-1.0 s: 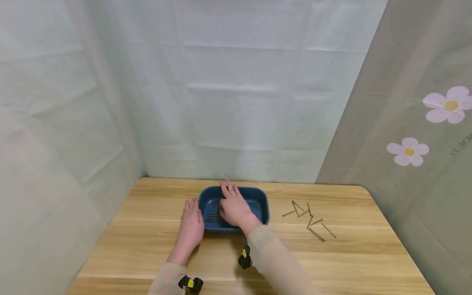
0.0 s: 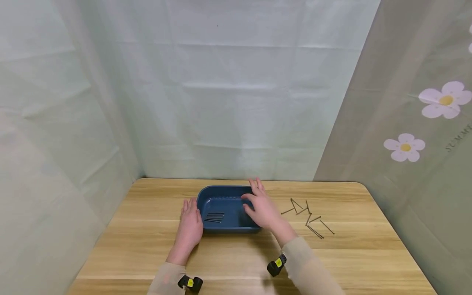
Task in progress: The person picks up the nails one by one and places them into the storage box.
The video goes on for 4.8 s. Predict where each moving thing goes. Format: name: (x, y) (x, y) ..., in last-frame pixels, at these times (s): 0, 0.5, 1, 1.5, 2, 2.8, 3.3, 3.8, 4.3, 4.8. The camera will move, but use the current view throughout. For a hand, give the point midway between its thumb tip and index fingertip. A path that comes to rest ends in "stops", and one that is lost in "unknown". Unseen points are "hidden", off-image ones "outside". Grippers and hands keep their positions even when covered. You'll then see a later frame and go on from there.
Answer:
right hand: (234, 203) (257, 204) (279, 208) (300, 212) (315, 223) (326, 233) (326, 235) stops

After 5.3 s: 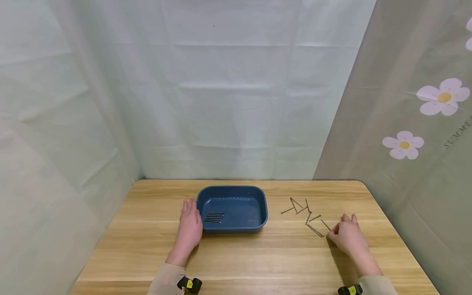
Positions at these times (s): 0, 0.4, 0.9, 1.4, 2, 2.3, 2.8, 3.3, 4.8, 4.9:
long dark metal nail: (327, 226) (327, 226) (327, 226) (327, 226) (327, 226) (327, 225) (326, 220) (314, 215) (276, 206) (273, 205)
right hand: (327, 237) (327, 237) (327, 236) (327, 236) (327, 237) (328, 237) (325, 229) (314, 225) (275, 214) (273, 214)

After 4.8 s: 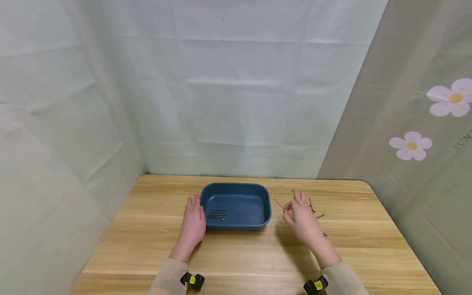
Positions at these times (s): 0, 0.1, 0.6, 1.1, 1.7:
long dark metal nail: (280, 205) (277, 204) (263, 204) (250, 203) (242, 203)
right hand: (279, 213) (276, 212) (262, 211) (251, 210) (244, 208)

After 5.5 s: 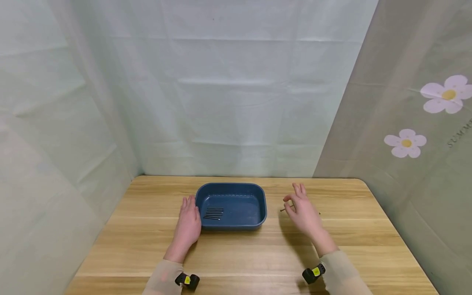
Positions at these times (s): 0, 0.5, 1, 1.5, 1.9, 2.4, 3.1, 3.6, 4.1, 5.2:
right hand: (277, 204) (290, 209) (306, 218) (312, 229) (310, 234) stops

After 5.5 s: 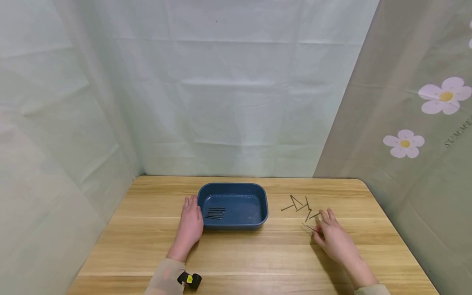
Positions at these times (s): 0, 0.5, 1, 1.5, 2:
long dark metal nail: (308, 229) (298, 223) (278, 215) (253, 209) (243, 208)
right hand: (309, 235) (299, 230) (278, 222) (254, 214) (243, 213)

